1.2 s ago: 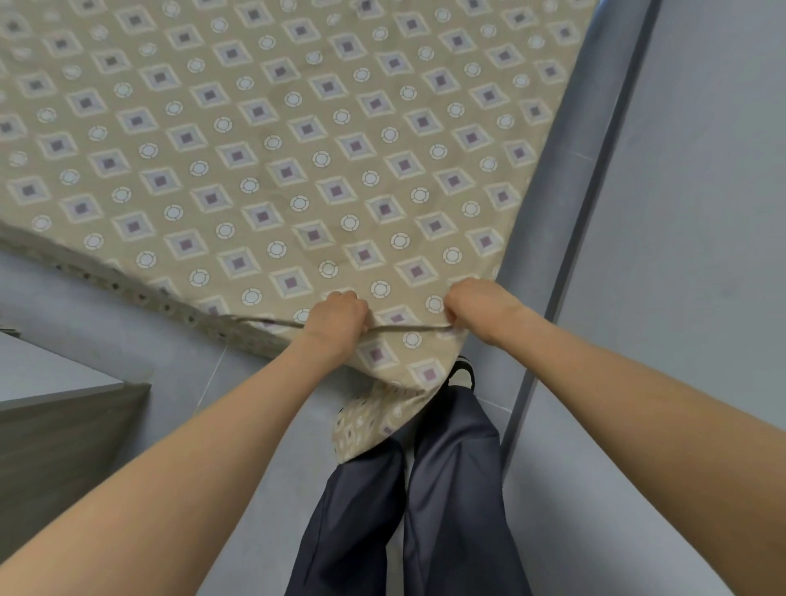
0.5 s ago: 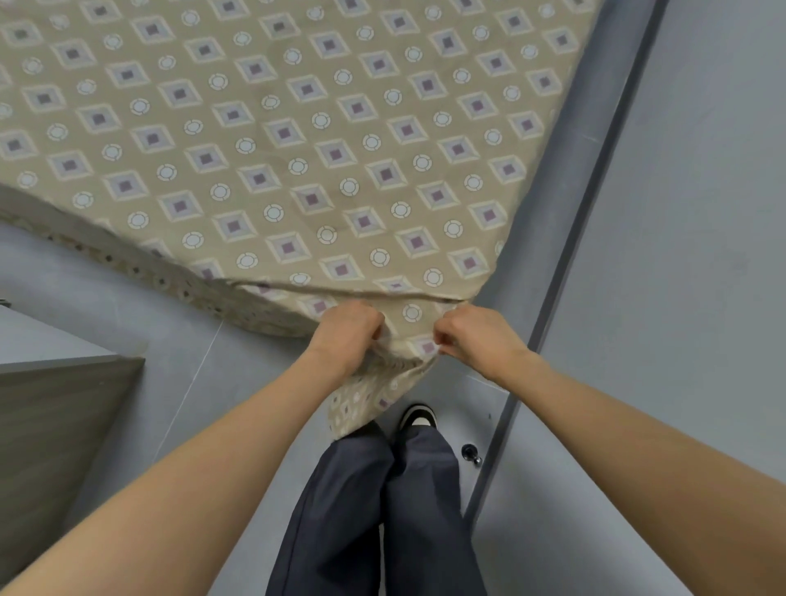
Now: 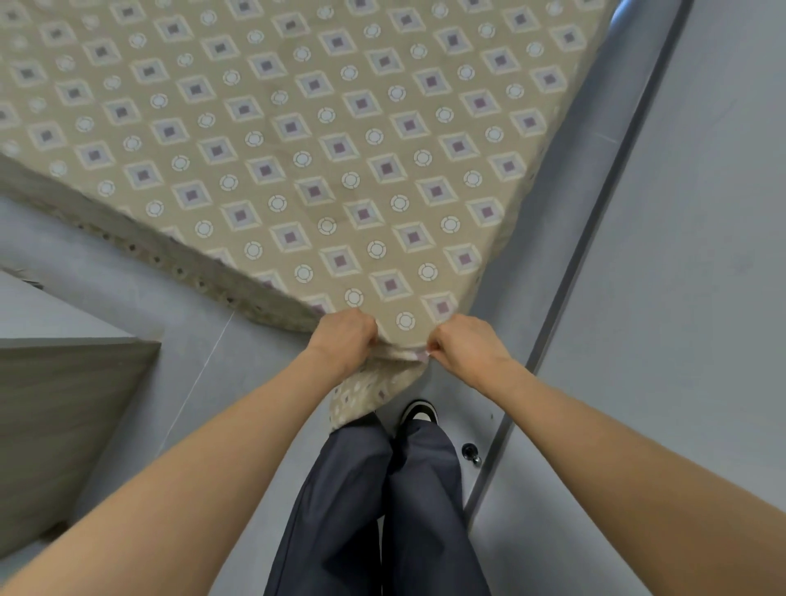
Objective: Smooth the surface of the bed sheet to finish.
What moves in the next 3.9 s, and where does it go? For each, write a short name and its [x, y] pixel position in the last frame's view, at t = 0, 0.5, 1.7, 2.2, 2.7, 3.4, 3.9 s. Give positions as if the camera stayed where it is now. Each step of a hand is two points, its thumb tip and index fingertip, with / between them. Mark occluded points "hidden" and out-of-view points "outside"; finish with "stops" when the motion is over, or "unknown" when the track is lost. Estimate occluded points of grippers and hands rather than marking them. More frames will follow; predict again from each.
beige diamond-patterned bed sheet: [319, 147] outside outside outside outside outside outside
left hand: [359, 339]/[366, 342] [331, 242]/[344, 223] unknown
right hand: [436, 346]/[436, 348] [461, 256]/[446, 246] unknown

